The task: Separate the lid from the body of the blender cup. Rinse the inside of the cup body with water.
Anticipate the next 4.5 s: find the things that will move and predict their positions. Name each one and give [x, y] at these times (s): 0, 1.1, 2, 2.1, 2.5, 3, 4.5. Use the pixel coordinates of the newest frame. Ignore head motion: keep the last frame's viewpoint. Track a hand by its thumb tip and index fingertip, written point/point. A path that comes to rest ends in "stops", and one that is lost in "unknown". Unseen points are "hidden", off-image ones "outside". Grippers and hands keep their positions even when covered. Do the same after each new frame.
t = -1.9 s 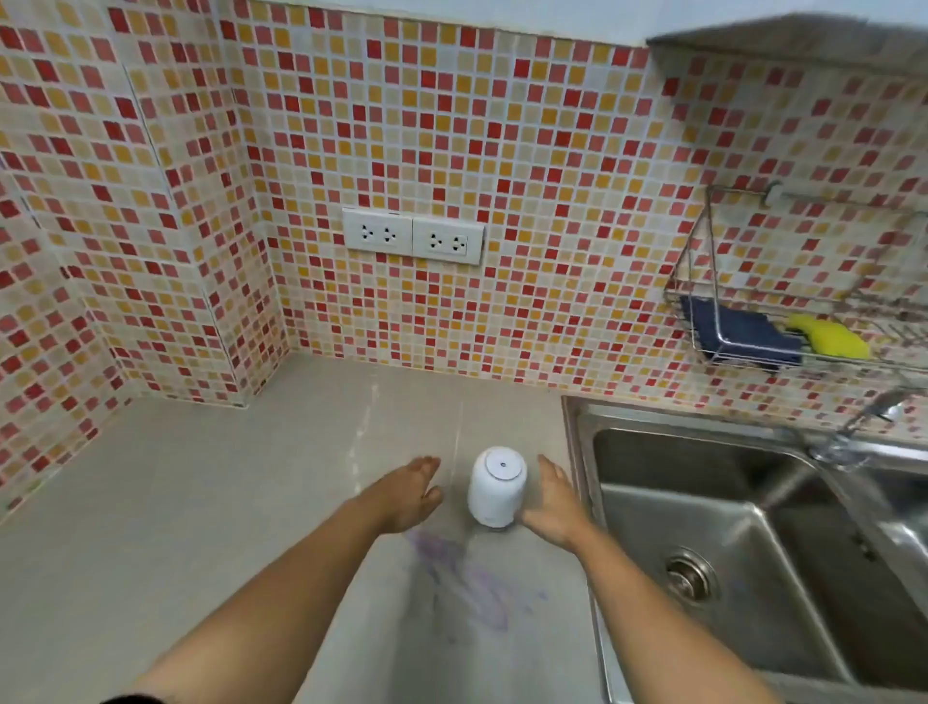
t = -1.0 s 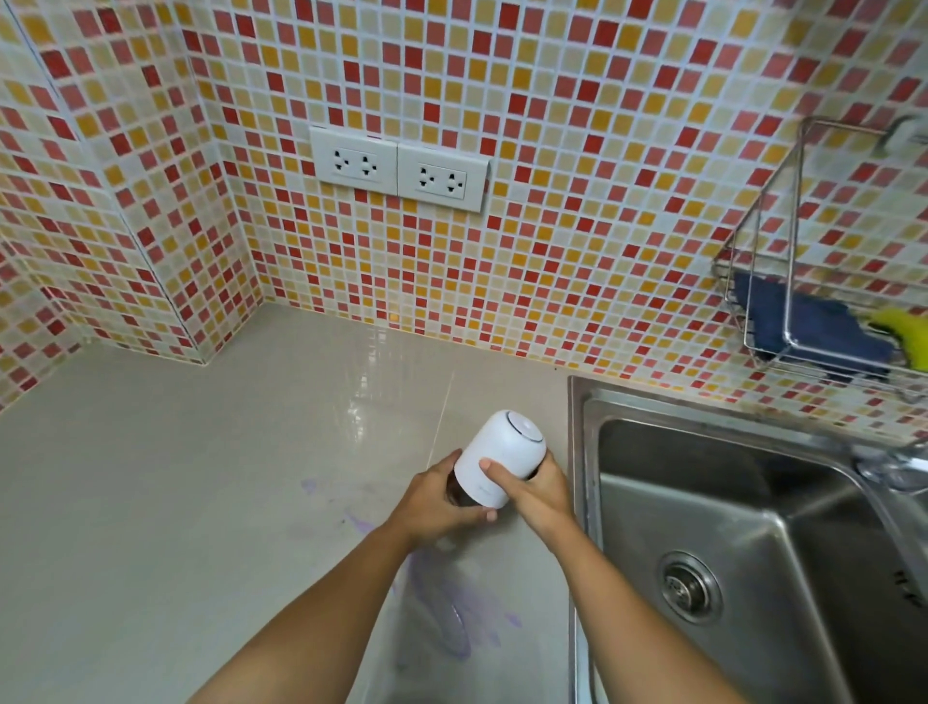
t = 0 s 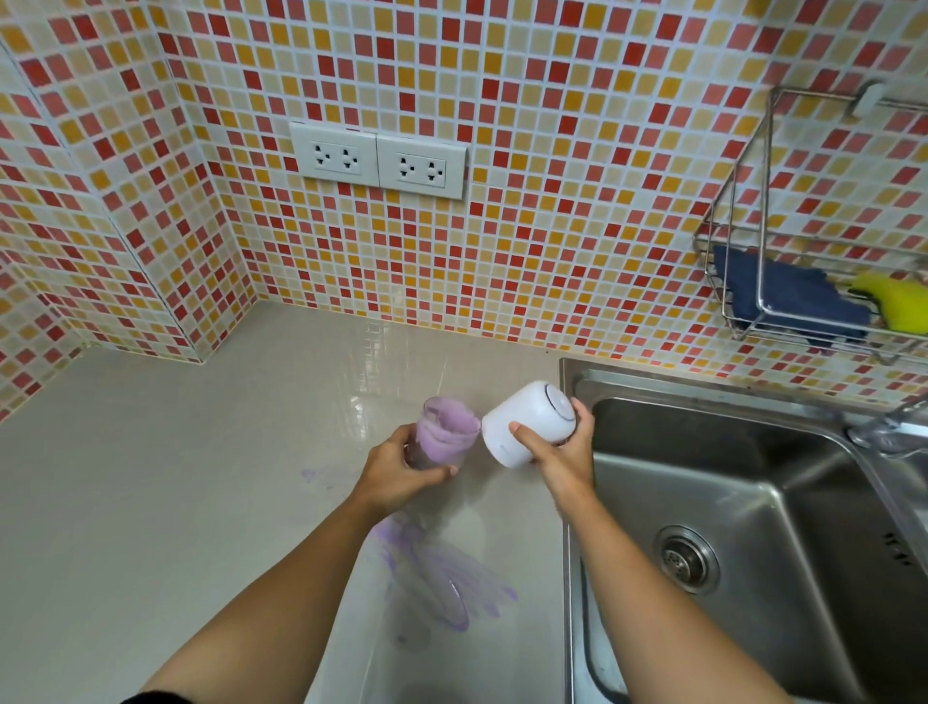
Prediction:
white blender lid: [528, 424] [506, 452] [489, 459] stops
clear blender cup body: [442, 433] [415, 421] [486, 341] [559, 347] [782, 471] [817, 518] [813, 471]
chrome faucet handle: [882, 435] [882, 435] [882, 435] [882, 435] [882, 435] [882, 435] [892, 451]
left hand: [453, 470]/[431, 432] [430, 458]/[403, 425] [513, 389]/[482, 332] [580, 400]/[547, 335] [802, 530]/[755, 462] [806, 534]/[805, 483] [853, 513]/[794, 468]
right hand: [511, 429]/[560, 399] [476, 485]/[513, 446] [557, 501]/[639, 454] [604, 504]/[682, 461] [821, 551]/[869, 518] outside [891, 504]/[890, 457]

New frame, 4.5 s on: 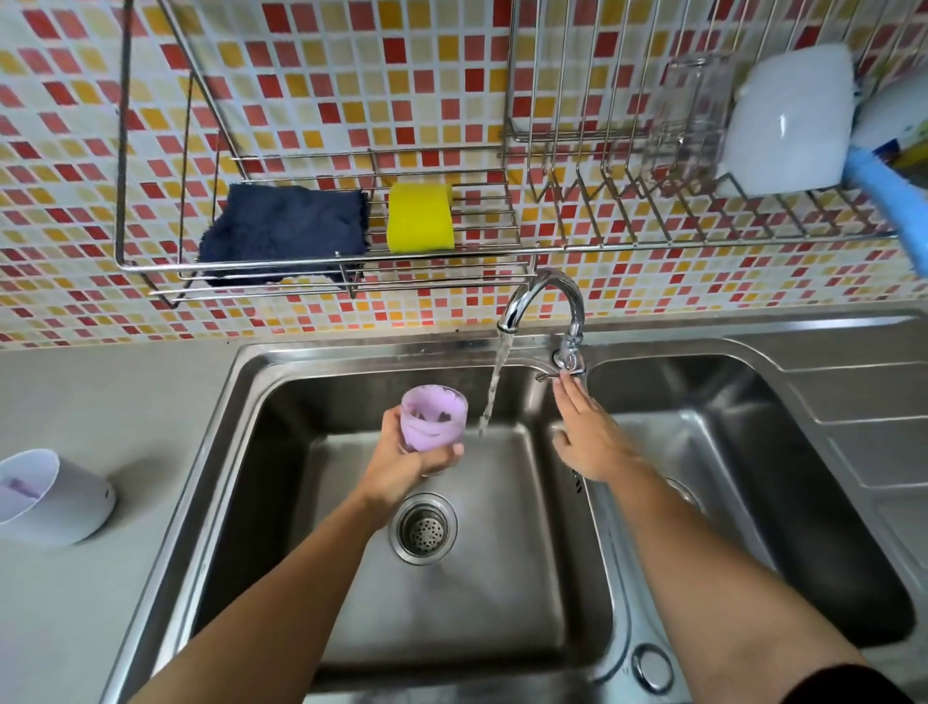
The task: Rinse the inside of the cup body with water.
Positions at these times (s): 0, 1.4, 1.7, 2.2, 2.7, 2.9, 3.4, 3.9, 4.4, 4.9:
clear blender cup body: [432, 421] [485, 421] [484, 419] [479, 414] [481, 411] [486, 411] [478, 412] [468, 426] [427, 458] [427, 442]
chrome faucet handle: [558, 370] [560, 371] [560, 371] [560, 371] [560, 371] [560, 371] [557, 365] [576, 357] stops
left hand: [458, 460]/[428, 420] [504, 454]/[479, 406] [501, 454]/[475, 404] [496, 450]/[468, 401] [503, 444]/[472, 400] [504, 442]/[474, 397] [494, 449]/[468, 400] [482, 467]/[455, 416] [434, 492]/[421, 427] [418, 451]/[447, 404]
right hand: [557, 428]/[559, 376] [577, 494]/[596, 460] [576, 493]/[597, 456] [576, 493]/[596, 456] [575, 490]/[597, 452] [582, 485]/[600, 452] [552, 393]/[543, 365] [578, 363]/[588, 349] [579, 478]/[595, 434] [580, 479]/[596, 432]

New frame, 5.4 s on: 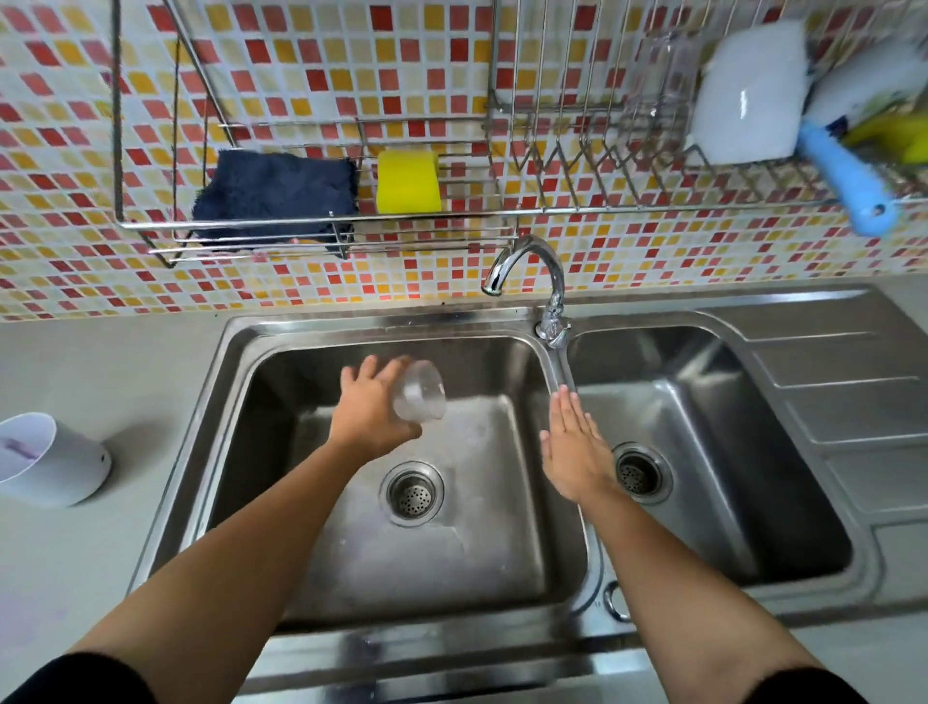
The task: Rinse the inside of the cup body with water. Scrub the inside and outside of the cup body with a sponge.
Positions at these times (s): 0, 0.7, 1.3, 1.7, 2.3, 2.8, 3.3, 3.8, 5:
clear blender cup body: [415, 392] [253, 385] [230, 344] [296, 373] [298, 371] [336, 380] [342, 395] [360, 398] [364, 404]
yellow sponge: [407, 181] [364, 146] [300, 94] [339, 352] [334, 389] [363, 415] [374, 421] [391, 439] [426, 418]
left hand: [418, 425]/[408, 357] [270, 432]/[261, 351] [254, 399]/[232, 302] [305, 423]/[298, 321] [307, 446]/[304, 312] [340, 435]/[328, 331] [352, 460]/[347, 346] [365, 441]/[336, 351] [360, 461]/[352, 334]
right hand: [549, 426]/[561, 389] [364, 163]/[396, 101] [305, 162]/[305, 74] [354, 382]/[329, 323] [351, 384]/[358, 405] [393, 446]/[367, 437] [404, 448]/[372, 446] [360, 482]/[375, 446] [418, 418]/[426, 430]

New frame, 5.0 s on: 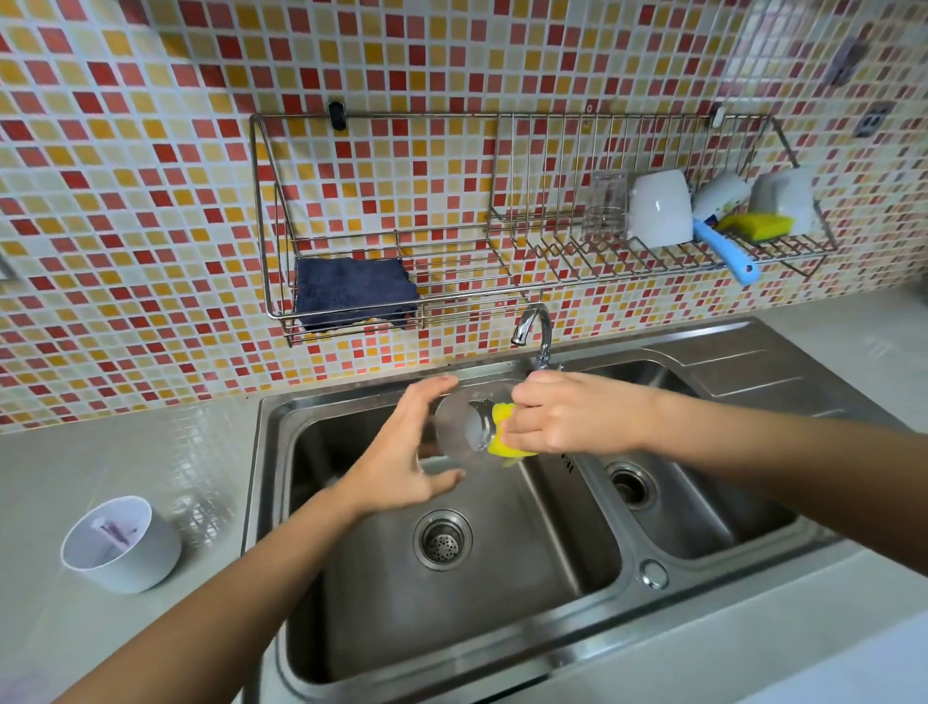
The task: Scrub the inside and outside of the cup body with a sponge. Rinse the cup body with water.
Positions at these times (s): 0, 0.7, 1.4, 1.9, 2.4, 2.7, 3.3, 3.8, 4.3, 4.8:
clear blender cup body: [473, 422] [464, 401] [458, 410] [468, 418] [425, 396] [404, 400] [431, 398] [486, 416] [478, 407] [481, 401]
yellow sponge: [509, 431] [490, 422] [480, 429] [497, 431] [467, 249] [438, 251] [441, 276] stops
left hand: [471, 468]/[461, 373] [466, 448]/[431, 378] [471, 457]/[443, 379] [486, 470]/[463, 378] [456, 435]/[412, 379] [435, 439]/[391, 378] [462, 440]/[421, 381] [513, 453]/[473, 398] [505, 431]/[463, 391] [512, 421]/[467, 383]
right hand: [520, 423]/[519, 435] [497, 443]/[501, 436] [496, 458]/[479, 438] [505, 418]/[513, 434] [491, 268]/[474, 223] [452, 274]/[446, 226] [453, 235]/[461, 202] [582, 384]/[585, 362] [543, 414]/[550, 359] [542, 431]/[532, 387]

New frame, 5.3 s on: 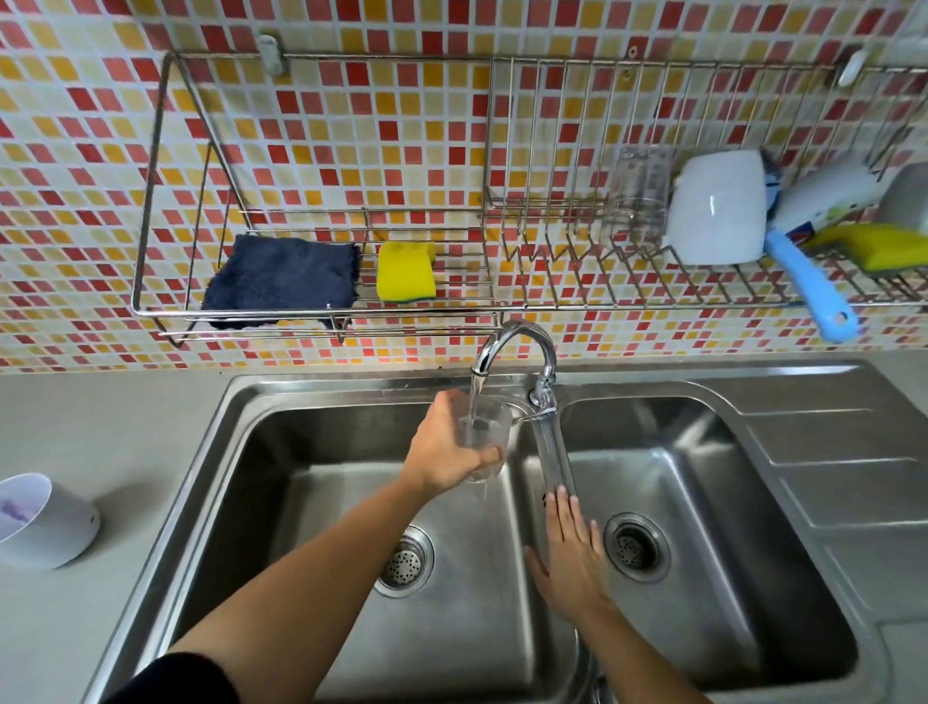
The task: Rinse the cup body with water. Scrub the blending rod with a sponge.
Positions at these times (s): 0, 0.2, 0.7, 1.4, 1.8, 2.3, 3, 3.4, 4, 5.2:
clear blender cup body: [483, 437] [487, 433] [483, 435] [458, 448] [453, 444] [456, 432] [442, 449] [413, 475] [390, 438] outside
chrome faucet handle: [534, 412] [534, 412] [534, 412] [534, 412] [534, 412] [536, 408] [547, 400] stops
left hand: [504, 452]/[470, 401] [506, 417]/[480, 402] [494, 468]/[483, 412] [473, 466]/[456, 418] [465, 462]/[453, 407] [465, 459]/[456, 395] [459, 480]/[434, 426] [409, 504]/[419, 435] [409, 485]/[447, 435] outside
right hand: [530, 550]/[552, 510] [529, 546]/[556, 494] [528, 580]/[553, 510] [531, 582]/[554, 511] [545, 516]/[557, 485] [530, 432]/[512, 402] [537, 469]/[567, 445] [546, 506]/[565, 469] [542, 504]/[560, 467] [134, 557]/[165, 506]

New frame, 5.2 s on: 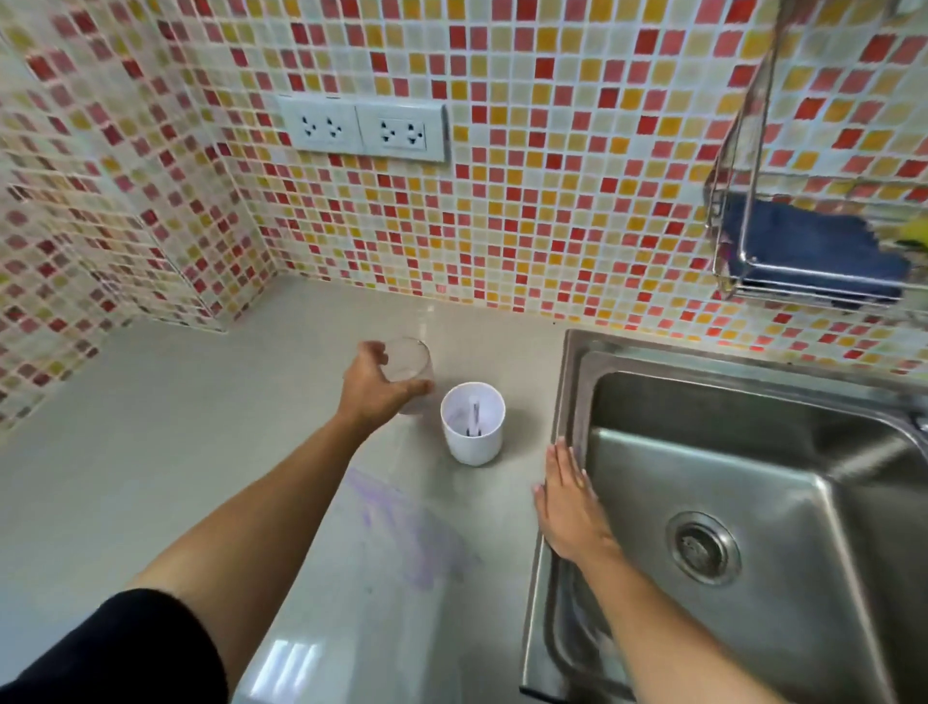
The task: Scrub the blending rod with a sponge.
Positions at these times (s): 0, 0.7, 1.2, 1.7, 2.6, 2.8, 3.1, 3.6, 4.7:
clear blender cup body: [407, 375] [405, 405] stops
thin blending rod: [474, 417] [474, 417] [470, 416] [471, 378] [771, 429] [776, 431] [822, 412] [880, 472] outside
yellow sponge: [915, 232] [915, 232] [915, 232] [915, 232] [915, 232] outside outside outside outside
left hand: [433, 385]/[385, 350] [441, 371]/[447, 352] [472, 391]/[476, 394] [483, 352]/[474, 358] [795, 395]/[768, 397] [801, 393]/[773, 400] [782, 371]/[788, 400] [879, 471]/[909, 494] outside
right hand: [540, 477]/[555, 439] [500, 448]/[532, 386] [455, 439]/[493, 379] [458, 441]/[506, 367] [922, 258]/outside outside outside outside outside

